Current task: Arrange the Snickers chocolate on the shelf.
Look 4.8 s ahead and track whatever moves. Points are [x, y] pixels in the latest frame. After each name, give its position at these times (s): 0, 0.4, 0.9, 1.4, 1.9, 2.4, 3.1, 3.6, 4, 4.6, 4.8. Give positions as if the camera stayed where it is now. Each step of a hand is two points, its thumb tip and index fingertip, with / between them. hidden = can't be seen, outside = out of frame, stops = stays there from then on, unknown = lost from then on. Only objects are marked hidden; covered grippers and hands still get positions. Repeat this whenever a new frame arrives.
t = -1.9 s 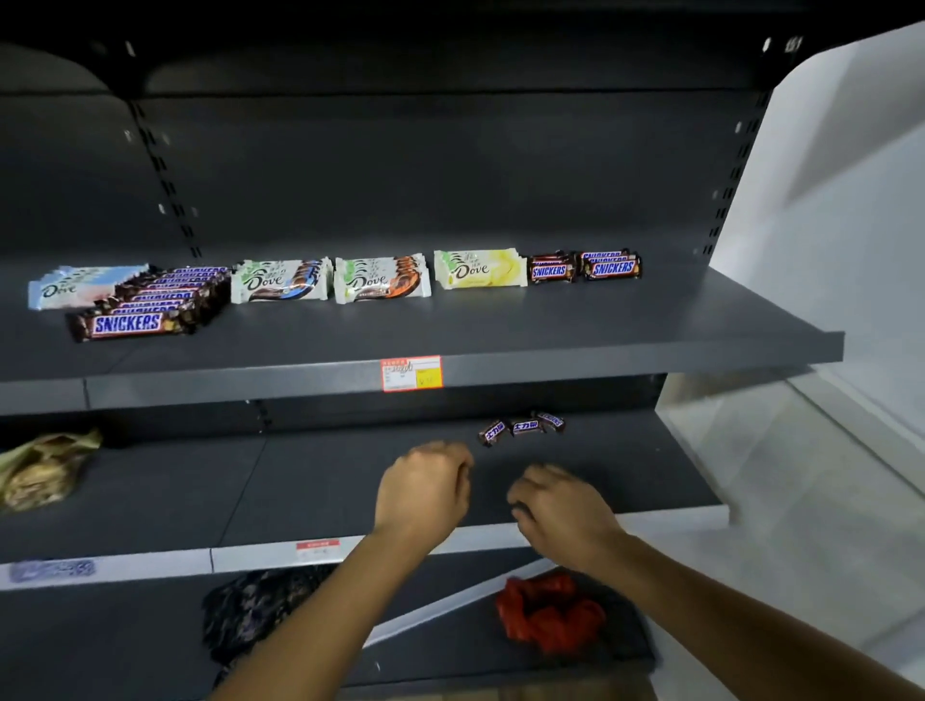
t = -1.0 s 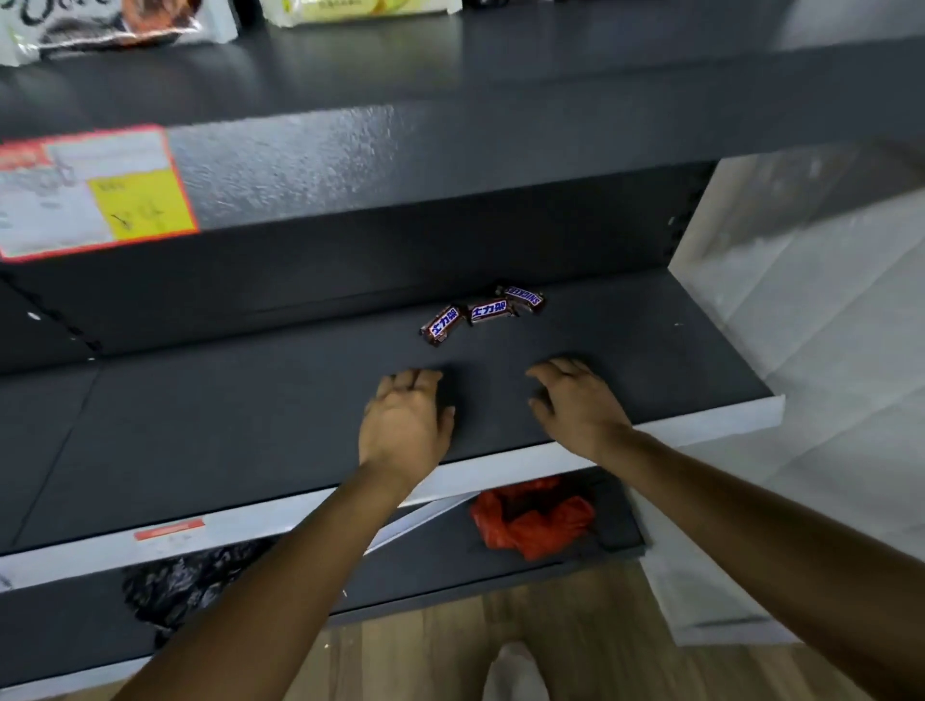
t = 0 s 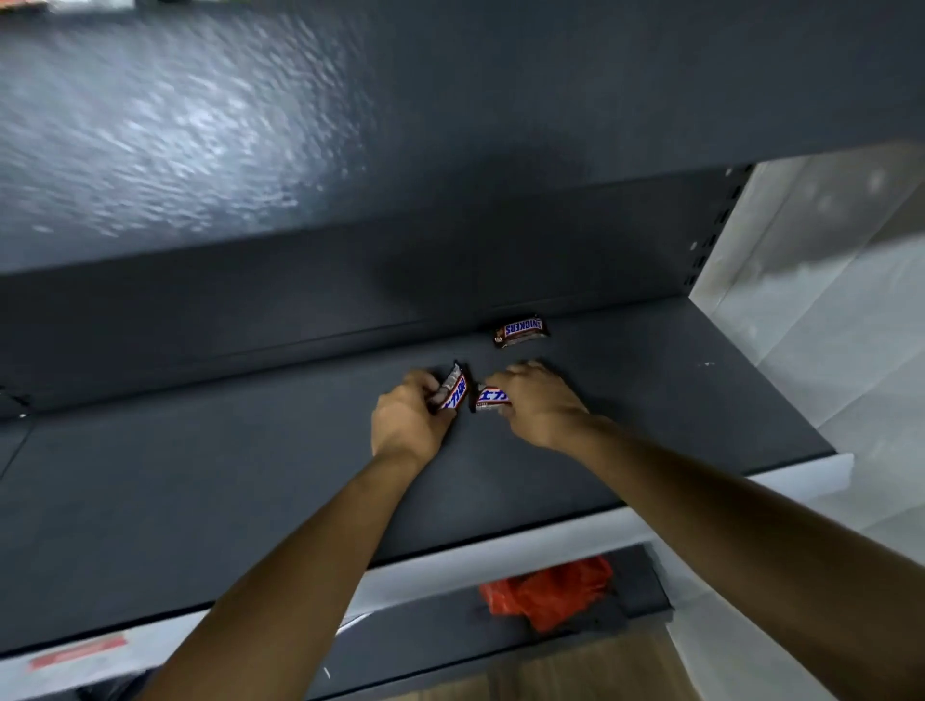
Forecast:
small Snickers bar: [452, 390] [427, 478] hidden hidden outside outside outside outside outside outside outside
small Snickers bar: [493, 396] [515, 492] hidden hidden hidden outside outside outside stops
left hand: [450, 404]/[435, 387] [415, 472]/[419, 468] unknown
right hand: [500, 402]/[485, 374] [512, 481]/[498, 429] [454, 456]/[292, 268] unknown

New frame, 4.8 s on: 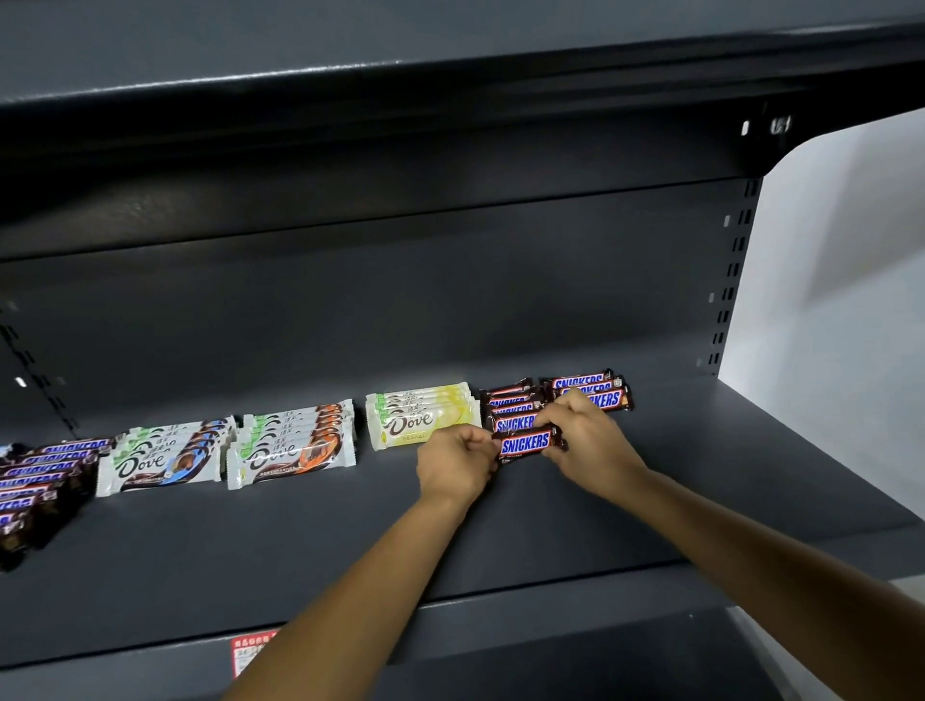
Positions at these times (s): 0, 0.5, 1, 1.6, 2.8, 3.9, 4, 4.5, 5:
small Snickers bar: hidden hidden hidden hidden [544, 654] [534, 578] [536, 592] outside outside
left hand: [496, 444]/[498, 448] [495, 434]/[494, 438] [495, 433]/[491, 435] [474, 438]/[473, 432] outside [516, 673]/[507, 626] [517, 672]/[507, 625] outside/[524, 686] outside
right hand: [543, 446]/[536, 420] [545, 438]/[536, 413] [543, 438]/[535, 413] [541, 442]/[538, 416] outside [544, 590]/[539, 560] [544, 599]/[538, 574] outside/[542, 696] outside

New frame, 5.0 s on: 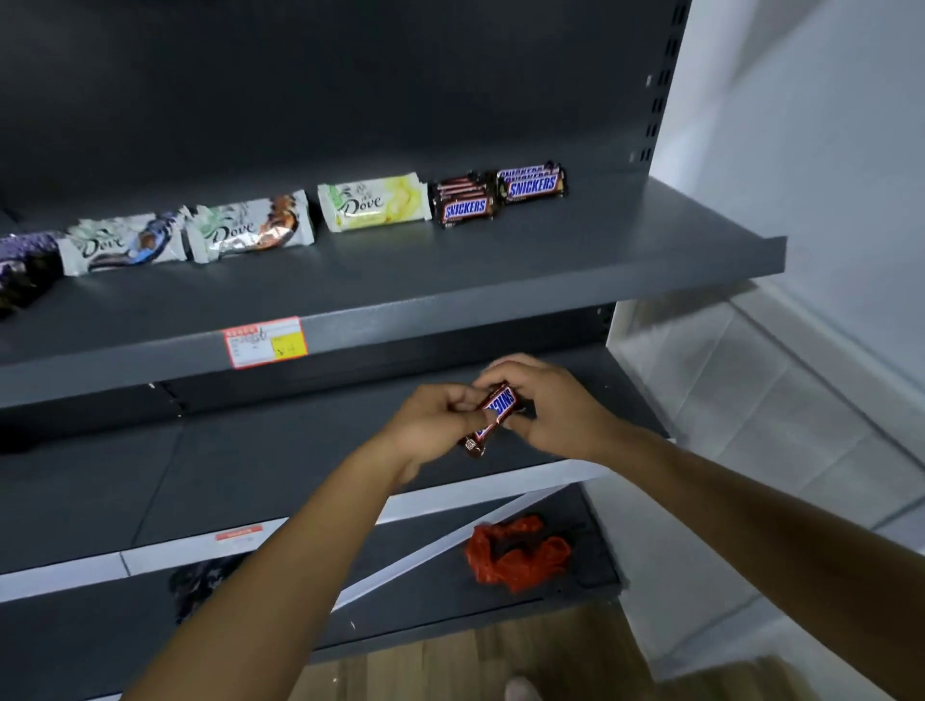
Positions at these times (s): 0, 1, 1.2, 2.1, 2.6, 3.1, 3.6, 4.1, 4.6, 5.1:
small Snickers bar: [493, 416] [465, 256] [470, 242] [472, 212] [466, 214] [467, 215] [474, 207] [474, 203] [473, 205] [469, 219]
left hand: [495, 416]/[501, 402] [431, 256]/[430, 255] [441, 244]/[437, 245] [449, 214]/[437, 212] [442, 219]/[441, 206] [444, 214]/[436, 193] [448, 207]/[444, 187] [449, 198]/[450, 188] [479, 195]/[450, 151] [481, 209]/[450, 176]
right hand: [508, 420]/[475, 386] [493, 272]/[479, 224] [500, 259]/[484, 216] [496, 204]/[497, 193] [492, 208]/[485, 188] [488, 209]/[484, 192] [532, 188]/[526, 167] [531, 191]/[528, 169] [492, 167]/[476, 154] [490, 193]/[463, 173]

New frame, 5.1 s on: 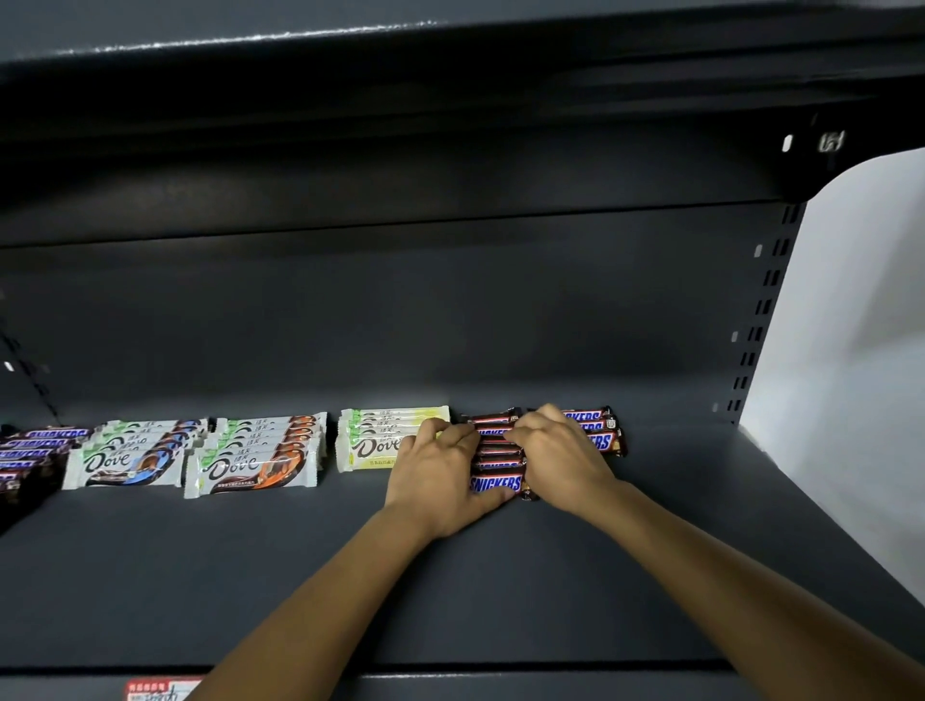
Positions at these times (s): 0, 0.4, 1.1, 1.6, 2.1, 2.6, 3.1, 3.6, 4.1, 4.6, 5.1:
left hand: [512, 485]/[483, 426] [511, 477]/[475, 413] [246, 503]/[252, 468] [212, 514]/[231, 478] [131, 496]/[147, 459] [78, 470]/[90, 418] [96, 471]/[104, 439] [82, 474]/[117, 424] outside outside outside
right hand: [529, 450]/[500, 419] [530, 444]/[501, 413] [287, 488]/[275, 464] [254, 484]/[246, 461] [136, 491]/[148, 477] [164, 435]/[193, 423] [155, 455]/[177, 439] [137, 464]/[146, 435] outside stops

